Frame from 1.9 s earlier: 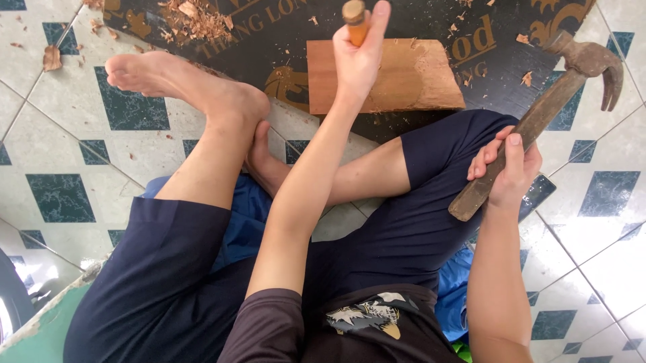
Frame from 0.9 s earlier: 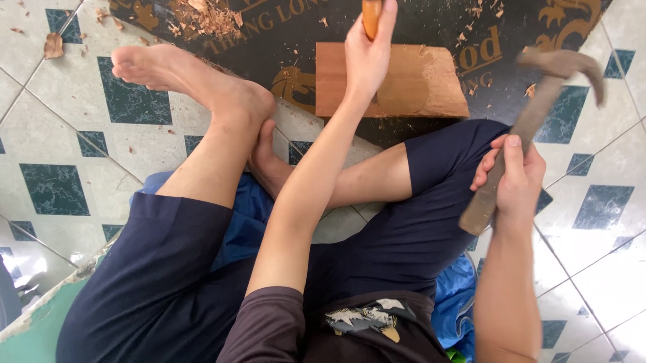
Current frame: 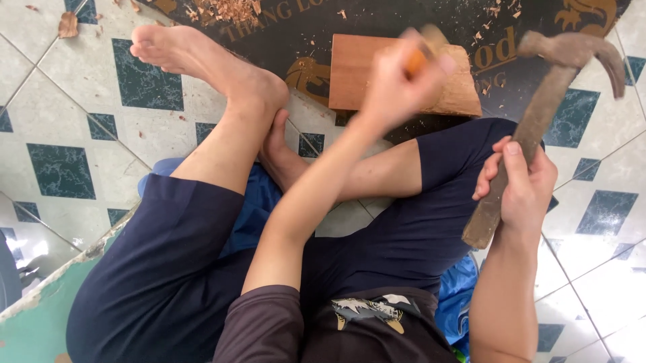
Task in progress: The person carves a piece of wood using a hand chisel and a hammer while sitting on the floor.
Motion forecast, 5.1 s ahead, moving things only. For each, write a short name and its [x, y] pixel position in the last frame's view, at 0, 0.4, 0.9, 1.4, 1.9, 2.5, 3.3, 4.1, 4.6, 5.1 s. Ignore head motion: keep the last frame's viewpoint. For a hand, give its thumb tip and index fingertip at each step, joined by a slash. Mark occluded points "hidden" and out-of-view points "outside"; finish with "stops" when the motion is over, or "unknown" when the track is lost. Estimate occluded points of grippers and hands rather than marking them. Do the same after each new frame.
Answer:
claw hammer with wooden handle: [535, 126] [551, 155] [537, 153] [506, 210] [497, 199] [483, 186] [520, 187] [518, 186] [523, 166] [523, 147]
chisel with orange handle: [412, 65] [441, 107] [438, 110] [436, 116] [435, 115] [431, 113] [444, 98] [450, 82] [444, 82] [431, 79]
left hand: [452, 61]/[422, 71] [478, 101]/[456, 106] [475, 102]/[449, 108] [466, 105]/[445, 116] [455, 94]/[441, 117] [451, 91]/[437, 118] [469, 97]/[464, 94] [476, 86]/[468, 82] [457, 87]/[455, 87] [449, 82]/[446, 82]
right hand: [510, 141]/[497, 149] [531, 161]/[516, 169] [511, 166]/[499, 171] [471, 217]/[446, 237] [458, 211]/[443, 215] [459, 205]/[450, 211] [489, 197]/[477, 195] [490, 195]/[476, 193] [506, 174]/[488, 178] [515, 153]/[498, 160]

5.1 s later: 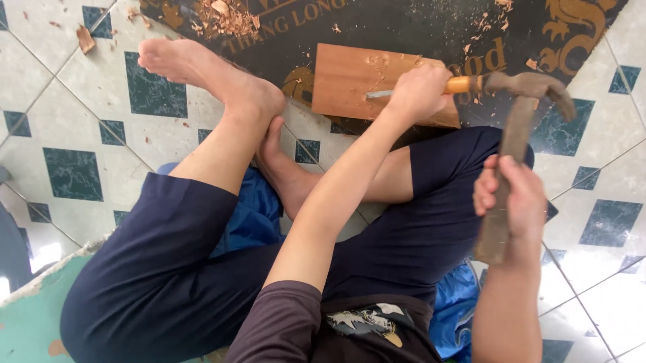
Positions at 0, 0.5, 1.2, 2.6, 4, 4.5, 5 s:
claw hammer with wooden handle: [512, 151] [523, 168] [513, 194] [525, 198] [531, 214] [524, 209] [514, 203]
chisel with orange handle: [426, 88] [416, 99] [415, 112] [419, 101] [432, 107] stops
left hand: [444, 91]/[441, 91] [427, 103]/[429, 100] [427, 121]/[425, 113] [422, 97]/[426, 93] [455, 115]/[445, 109] [448, 106]/[442, 103] [460, 100]/[439, 111]
right hand: [504, 157]/[488, 164] [514, 170]/[497, 175] [502, 201]/[483, 205] [516, 205]/[496, 206] [529, 214]/[508, 213] [520, 213]/[499, 213] [511, 210]/[490, 210]

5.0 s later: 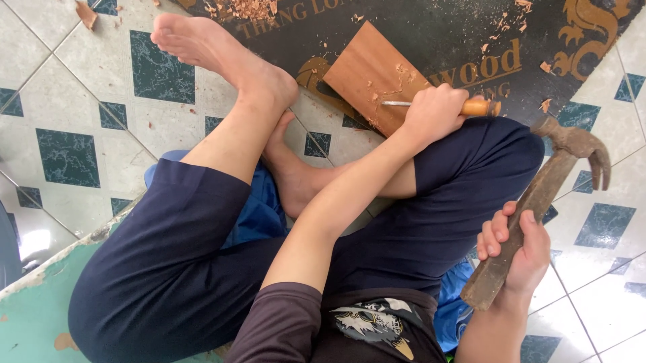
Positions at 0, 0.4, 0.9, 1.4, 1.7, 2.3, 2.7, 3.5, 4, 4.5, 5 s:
claw hammer with wooden handle: [530, 207] [530, 211] [526, 206] [520, 180] [501, 180] [511, 186] [534, 182] [506, 183] [523, 183] [548, 186] [570, 200]
chisel with orange handle: [442, 106] [435, 102] [435, 103] [419, 95] [433, 105] [433, 101] [430, 102] [428, 109] [426, 110] [454, 95] [362, 85]
left hand: [474, 101]/[452, 111] [469, 96]/[450, 103] [470, 94]/[445, 104] [434, 98]/[443, 78] [458, 105]/[464, 92] [459, 90]/[447, 98] [454, 81]/[439, 103] [437, 101]/[442, 107] [439, 99]/[443, 104] [484, 93]/[479, 97] [370, 131]/[408, 75]
right hand: [527, 213]/[505, 212] [523, 216]/[501, 215] [524, 208]/[502, 207] [515, 184]/[492, 189] [494, 183]/[475, 186] [513, 186]/[491, 192] [534, 183]/[508, 186] [502, 180]/[484, 186] [515, 184]/[496, 189] [546, 186]/[524, 187] [565, 202]/[542, 200]

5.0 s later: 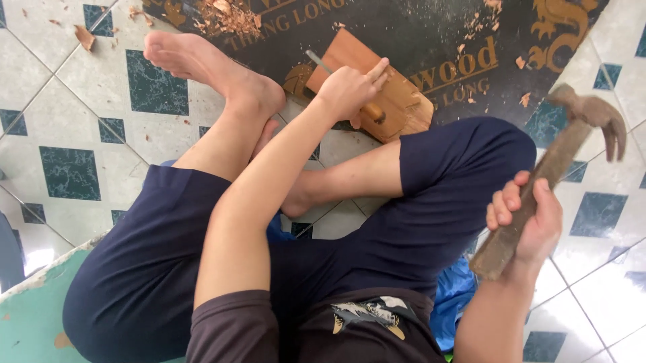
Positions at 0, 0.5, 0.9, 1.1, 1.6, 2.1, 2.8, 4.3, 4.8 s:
claw hammer with wooden handle: [545, 179] [586, 164] [545, 106] [548, 103] [558, 112] [549, 140] [534, 202] [520, 284] [508, 283]
chisel with orange handle: [346, 87] [325, 83] [291, 85] [289, 83] [285, 82] [273, 89] [308, 65] [308, 91] [320, 92]
reddish wood block: [370, 86] [399, 67] [399, 67] [399, 67] [399, 67] [399, 67] [375, 87] [364, 94] [368, 85]
black plywood board with gold print: [382, 40] [382, 40] [382, 40] [391, 36] [382, 39] [378, 46] [374, 54] stops
left hand: [358, 130]/[389, 75] [338, 84]/[345, 75] [325, 94]/[295, 45] [324, 95]/[295, 44] [317, 96]/[296, 49] [305, 104]/[286, 58] [349, 72]/[316, 46] [346, 104]/[345, 65] [354, 98]/[350, 60]
right hand: [540, 182]/[519, 182] [554, 161]/[562, 160] [525, 108]/[533, 102] [523, 111]/[533, 108] [527, 124]/[535, 119] [506, 146]/[512, 148] [502, 210]/[510, 200] [585, 237]/[539, 279] [576, 282]/[536, 283]

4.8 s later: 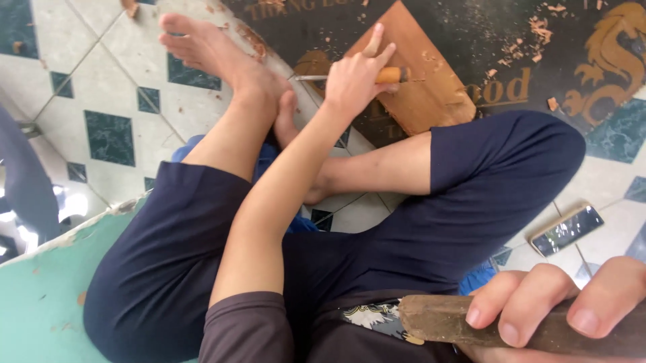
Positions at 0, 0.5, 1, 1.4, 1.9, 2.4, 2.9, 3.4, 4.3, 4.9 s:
claw hammer with wooden handle: [545, 325] [560, 303] [576, 250] [556, 209] [537, 208] [537, 216] [520, 214] [522, 223] [514, 208] [499, 214]
chisel with orange handle: [355, 77] [350, 71] [353, 58] [462, 113] [455, 106] [442, 107] [450, 106] [446, 108] stops
left hand: [391, 86]/[391, 44] [391, 86]/[389, 45] [394, 63]/[374, 57] [501, 121]/[476, 126] [486, 122]/[469, 109] [471, 119]/[467, 111] [488, 123]/[470, 118] [488, 117]/[469, 119] [495, 121]/[465, 124] [472, 130]/[468, 126]
right hand: [638, 343]/[582, 331] [645, 314]/[595, 302] outside/[605, 201] [530, 216]/[525, 209] [531, 226]/[503, 214] [525, 226]/[507, 217] [496, 228]/[488, 219] [497, 234]/[489, 225] [486, 221]/[482, 212] [475, 223]/[468, 216]

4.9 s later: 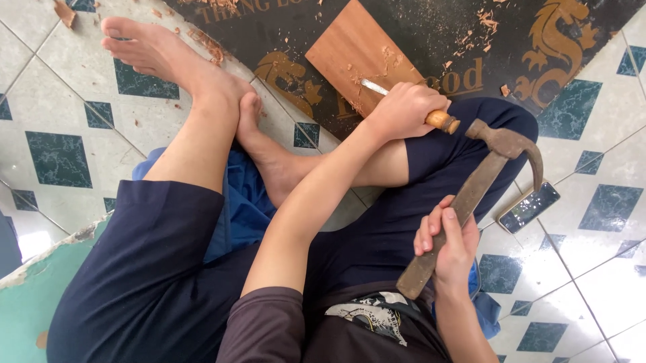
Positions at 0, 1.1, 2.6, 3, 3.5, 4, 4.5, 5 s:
claw hammer with wooden handle: [469, 200] [467, 198] [464, 188] [480, 183] [464, 175] [472, 168] [447, 174] [475, 188]
chisel with orange handle: [411, 104] [408, 103] [401, 100] [400, 97] [399, 96] [396, 98] [399, 99] [418, 90]
reddish wood block: [367, 66] [367, 66] [367, 66] [367, 66] [367, 66] [367, 66] [367, 66] [370, 44]
left hand: [437, 120]/[432, 117] [430, 115]/[429, 110] [425, 113]/[422, 110] [421, 115]/[418, 111] [419, 106]/[418, 101] [417, 103]/[418, 97] [424, 106]/[421, 100] [436, 109]/[433, 105]
right hand: [448, 210]/[441, 204] [453, 204]/[445, 198] [444, 196]/[437, 188] [456, 191]/[452, 183] [449, 183]/[439, 178] [462, 175]/[450, 170] [433, 182]/[423, 172] [462, 193]/[450, 183]

